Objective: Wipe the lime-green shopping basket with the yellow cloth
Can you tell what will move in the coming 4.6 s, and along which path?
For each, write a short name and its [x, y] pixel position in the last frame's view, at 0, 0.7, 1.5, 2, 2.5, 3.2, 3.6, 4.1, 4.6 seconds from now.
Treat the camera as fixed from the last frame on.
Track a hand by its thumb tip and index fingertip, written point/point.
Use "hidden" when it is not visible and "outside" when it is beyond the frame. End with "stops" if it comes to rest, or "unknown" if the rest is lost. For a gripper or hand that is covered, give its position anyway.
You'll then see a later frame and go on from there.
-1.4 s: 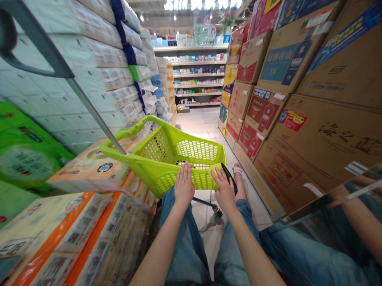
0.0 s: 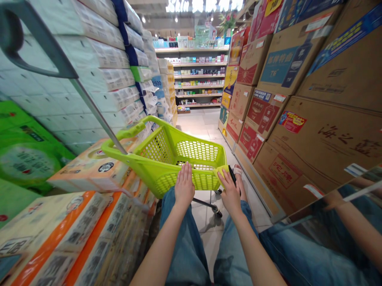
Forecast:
yellow cloth with dark backing: [226, 175] [206, 173] [226, 175] [206, 173] [215, 174] [216, 174] [206, 172] [224, 174] [215, 174]
right hand: [227, 192]/[217, 173] [200, 182]/[192, 168] [226, 192]/[219, 173] [201, 184]/[194, 168] [213, 189]/[203, 172] [210, 186]/[203, 170] [203, 185]/[194, 171] [225, 192]/[215, 174] [210, 187]/[202, 170]

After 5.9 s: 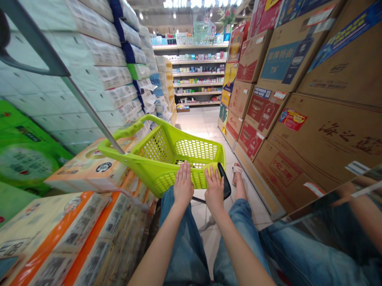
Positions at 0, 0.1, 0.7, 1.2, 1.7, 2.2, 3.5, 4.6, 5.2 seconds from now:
lime-green shopping basket cart: [171, 156] [171, 156] [172, 156] [175, 157] [185, 156] [203, 157] [209, 162] [204, 160] [202, 161]
yellow cloth with dark backing: [215, 174] [208, 172] [222, 173] [225, 175] [232, 184] [228, 192] [197, 200] [197, 199] [238, 194]
left hand: [189, 182]/[188, 163] [188, 181]/[188, 163] [189, 183]/[189, 163] [189, 185]/[190, 165] [192, 184]/[193, 166] [203, 173]/[195, 159] [186, 171]/[184, 158] [187, 171]/[182, 158] [190, 218]/[195, 199]
right hand: [210, 189]/[204, 169] [203, 186]/[196, 168] [223, 189]/[212, 171] [226, 182]/[217, 171] [230, 194]/[221, 180] [222, 203]/[216, 185] [192, 214]/[185, 196] [195, 212]/[185, 195] [238, 210]/[228, 189]

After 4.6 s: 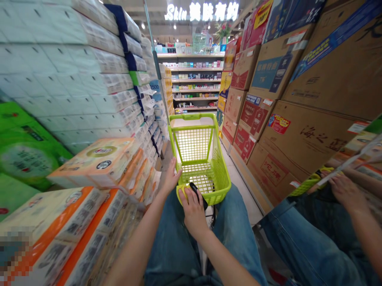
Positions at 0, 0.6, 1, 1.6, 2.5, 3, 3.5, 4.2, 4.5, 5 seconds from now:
yellow cloth with dark backing: [190, 194] [227, 189] [202, 196] [228, 192] [228, 188] [204, 196] [224, 190] [203, 195] [225, 190] [212, 194]
left hand: [182, 169]/[178, 157] [184, 212]/[188, 194] [185, 211]/[187, 194] stops
right hand: [188, 206]/[179, 190] [227, 204]/[218, 185] [199, 211]/[189, 194] [227, 209]/[220, 188] [231, 206]/[220, 186] [200, 212]/[191, 193] [225, 208]/[214, 189] [201, 212]/[190, 194] [227, 209]/[215, 190] [207, 212]/[198, 191]

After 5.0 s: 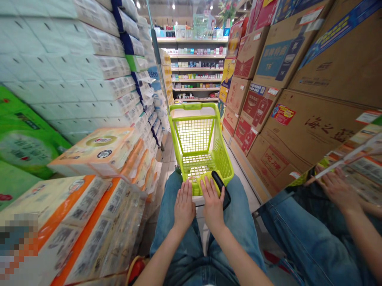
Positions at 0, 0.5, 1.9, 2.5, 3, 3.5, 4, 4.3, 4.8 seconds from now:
yellow cloth with dark backing: [214, 184] [219, 182] [230, 180] [211, 185] [229, 182] [210, 183] [232, 179] [206, 184] [224, 180]
right hand: [209, 200]/[201, 180] [221, 199]/[209, 182] [228, 198]/[222, 177] [211, 201]/[199, 185] [225, 198]/[219, 177] [210, 200]/[197, 183] [228, 194]/[221, 174] [203, 199]/[194, 180] [225, 197]/[215, 178]

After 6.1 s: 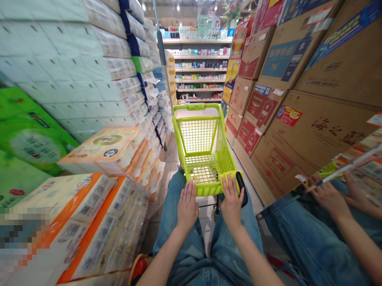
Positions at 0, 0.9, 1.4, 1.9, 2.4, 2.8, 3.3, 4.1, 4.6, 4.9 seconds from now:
yellow cloth with dark backing: [232, 182] [235, 178] [208, 187] [231, 180] [215, 187] [221, 184] [235, 181] [224, 181] [224, 183] [209, 186]
right hand: [227, 198]/[223, 177] [236, 197]/[228, 177] [205, 201]/[196, 184] [232, 198]/[222, 180] [212, 203]/[203, 184] [221, 203]/[208, 185] [233, 199]/[226, 177] [225, 198]/[214, 180] [218, 198]/[211, 178] [202, 198]/[194, 182]

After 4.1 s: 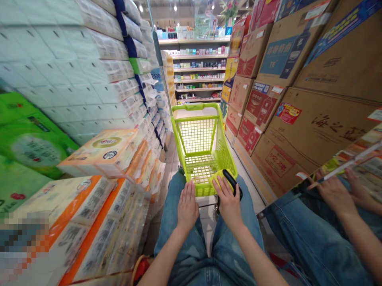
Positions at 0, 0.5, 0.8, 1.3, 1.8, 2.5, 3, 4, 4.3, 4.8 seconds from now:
yellow cloth with dark backing: [224, 180] [224, 183] [208, 186] [235, 177] [209, 187] [231, 181] [215, 183] [212, 184] [232, 178] [216, 185]
right hand: [225, 198]/[213, 180] [218, 197]/[210, 177] [202, 198]/[194, 182] [236, 195]/[226, 176] [203, 200]/[195, 183] [227, 197]/[220, 176] [216, 200]/[203, 184] [211, 200]/[198, 185] [232, 196]/[223, 179] [211, 201]/[204, 182]

